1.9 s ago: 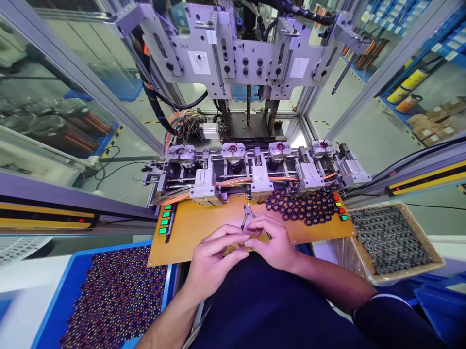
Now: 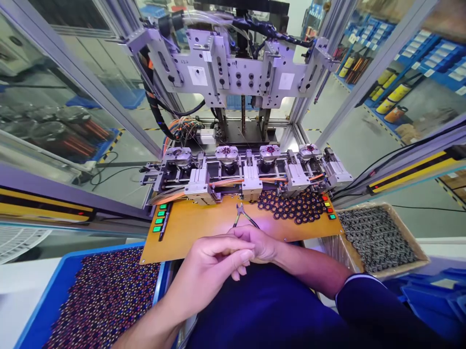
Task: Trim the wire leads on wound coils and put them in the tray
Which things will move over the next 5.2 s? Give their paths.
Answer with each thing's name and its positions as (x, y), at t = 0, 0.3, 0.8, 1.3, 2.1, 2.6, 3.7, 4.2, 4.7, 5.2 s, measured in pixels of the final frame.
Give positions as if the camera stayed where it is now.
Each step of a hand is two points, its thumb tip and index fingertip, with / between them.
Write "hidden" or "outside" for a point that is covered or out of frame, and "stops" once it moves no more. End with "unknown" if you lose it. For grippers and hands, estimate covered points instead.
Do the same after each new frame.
copper-wound coil: (226, 150) (226, 150) (226, 150) (226, 150) (226, 146) (226, 143) (191, 205) (192, 223) stops
copper-wound coil: (269, 149) (269, 149) (269, 149) (269, 149) (268, 149) (269, 149) hidden (199, 221) stops
left hand: (253, 253)/(256, 257) (254, 248)/(255, 258) (245, 226)/(249, 242) (218, 158)/(219, 149) (225, 159)/(226, 158) (228, 146)/(227, 150) (190, 211)/(181, 202) (189, 228)/(183, 221) unknown
right hand: (247, 258)/(227, 251) (248, 258)/(231, 253) (252, 247)/(241, 246) (274, 154)/(276, 160) (274, 157)/(268, 154) (273, 157)/(266, 154) (232, 224)/(231, 226) (223, 222)/(221, 221) (317, 150)/(312, 146) (307, 157)/(308, 153)

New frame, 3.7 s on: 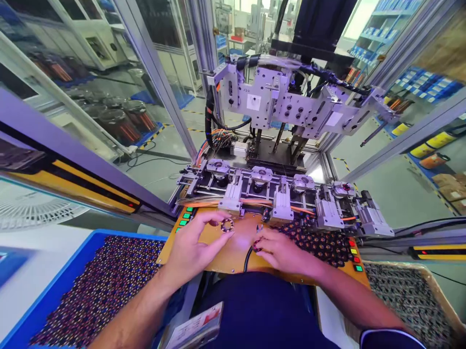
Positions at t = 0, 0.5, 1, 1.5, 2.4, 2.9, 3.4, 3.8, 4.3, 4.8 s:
copper-wound coil: (227, 225) (213, 235) stops
copper-wound coil: hidden hidden (349, 188) (343, 190) (227, 237) stops
unwound black stator core: hidden hidden hidden hidden hidden hidden (274, 255) (262, 256) (266, 216) (262, 168)
left hand: (228, 232)/(222, 222) (211, 242)/(207, 232) unknown
right hand: (257, 251)/(255, 253) (247, 245)/(245, 244) (356, 193)/(351, 188) (342, 196)/(343, 192) (255, 257)/(252, 254) (301, 260)/(297, 252) (279, 262)/(275, 260) (267, 262)/(261, 260) (269, 218)/(265, 221) (263, 173)/(260, 176)

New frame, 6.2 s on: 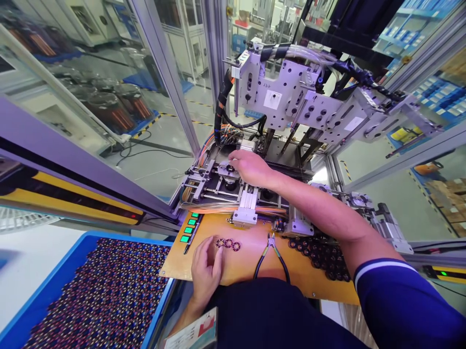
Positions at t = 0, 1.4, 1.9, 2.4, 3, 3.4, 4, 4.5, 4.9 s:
unwound black stator core: hidden hidden (289, 286) (287, 278) (281, 177) (278, 177) stops
left hand: (220, 248)/(214, 237) (251, 213)/(235, 183) (285, 295)/(286, 272) (284, 283)/(291, 270) (219, 250)/(213, 238) (222, 249)/(213, 237) (223, 249)/(219, 239) stops
right hand: (235, 167)/(231, 170) (297, 252)/(294, 250) (293, 289)/(287, 287) (290, 286)/(285, 287) (285, 181)/(281, 183) (282, 180)/(278, 184) (283, 180)/(279, 185) (281, 180)/(277, 185) (289, 188)/(275, 185)

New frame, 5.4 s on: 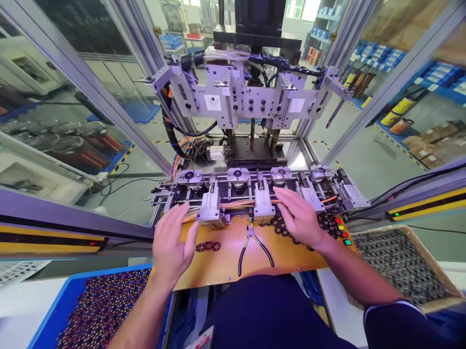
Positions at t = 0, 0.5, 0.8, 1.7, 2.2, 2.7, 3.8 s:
unwound black stator core: hidden hidden hidden (244, 253) (285, 167) (282, 169) (286, 172)
left hand: (199, 224)/(193, 206) (245, 192)/(242, 175) (251, 222)/(248, 200) (244, 257)/(248, 244) (195, 253)/(182, 245) (199, 252)/(186, 244) (199, 262)/(185, 251)
right hand: (283, 207)/(271, 194) (312, 248)/(303, 239) (300, 244)/(293, 245) (247, 258)/(240, 260) (286, 170)/(282, 172) (283, 172)/(279, 174) (304, 203)/(292, 194)

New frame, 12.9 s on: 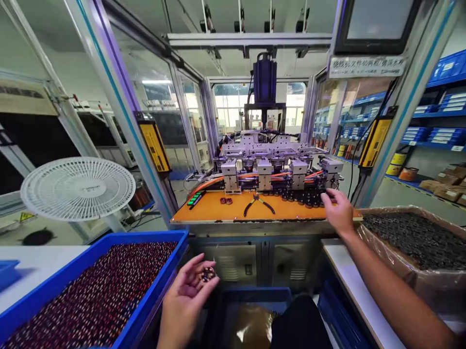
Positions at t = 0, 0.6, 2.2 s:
copper-wound coil: (208, 274) outside outside
left hand: (213, 275)/(200, 255) outside/(214, 327) outside/(235, 329)
right hand: (322, 196)/(322, 193) outside outside

